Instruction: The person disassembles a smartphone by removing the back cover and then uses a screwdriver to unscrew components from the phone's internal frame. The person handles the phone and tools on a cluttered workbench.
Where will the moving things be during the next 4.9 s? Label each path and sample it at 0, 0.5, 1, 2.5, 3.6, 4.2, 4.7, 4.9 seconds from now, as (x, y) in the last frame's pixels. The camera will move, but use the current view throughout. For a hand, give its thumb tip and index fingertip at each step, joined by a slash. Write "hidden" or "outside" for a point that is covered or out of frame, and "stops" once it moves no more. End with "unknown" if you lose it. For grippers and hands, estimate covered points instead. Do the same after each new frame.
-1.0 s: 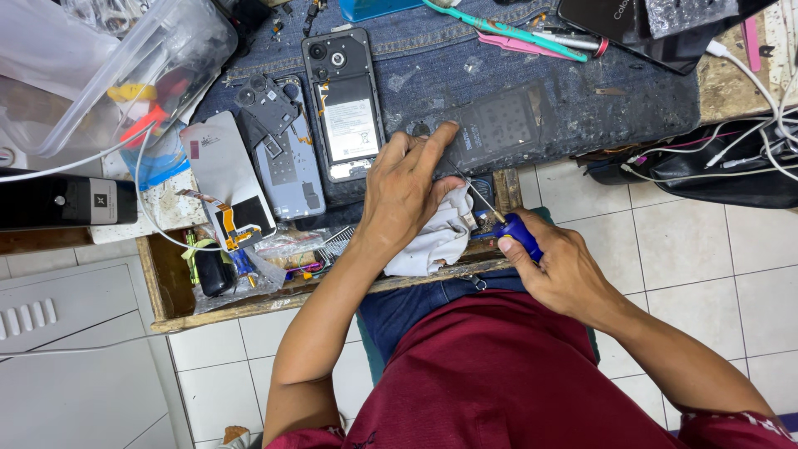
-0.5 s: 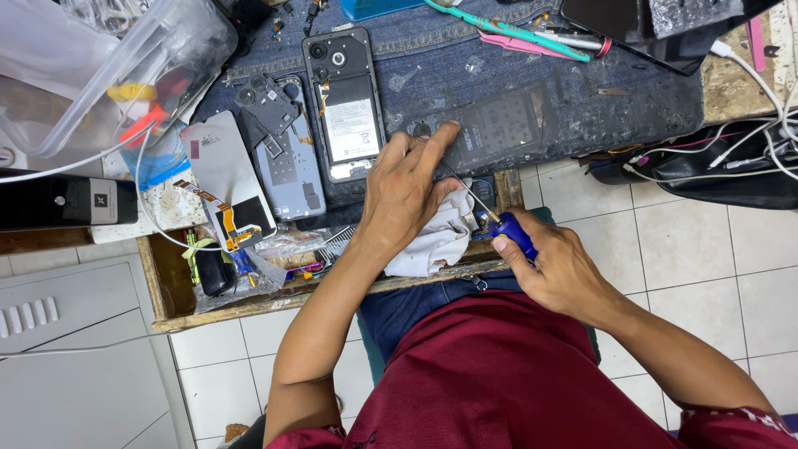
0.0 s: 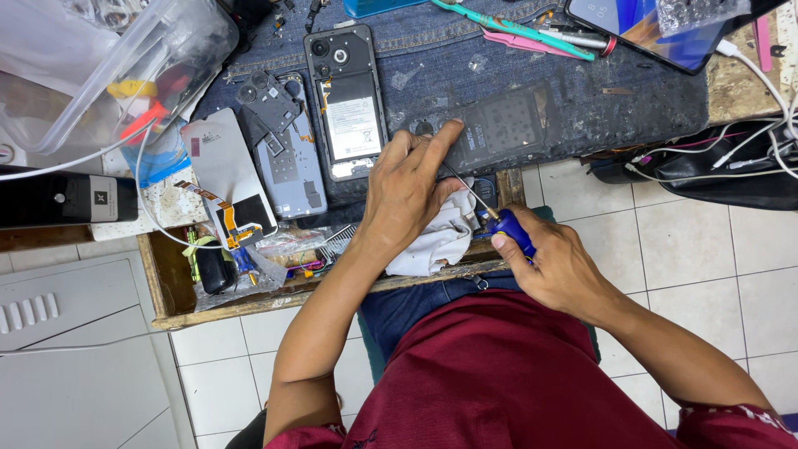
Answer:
blue-handled screwdriver: (507, 227) (504, 226) (506, 230) outside (519, 247) (512, 248) stops
dark translucent phone back cover: (487, 127) (489, 125) (489, 129) (484, 131) (491, 108) stops
left hand: (461, 192)/(457, 120) (460, 191)/(458, 119) (439, 192)/(455, 121) (454, 193)/(456, 114) (458, 193)/(474, 121) (464, 196)/(468, 117) stops
right hand: (497, 236)/(505, 212) (496, 238)/(506, 210) (497, 240)/(503, 213) outside (510, 255)/(510, 236) (504, 257)/(502, 233) stops

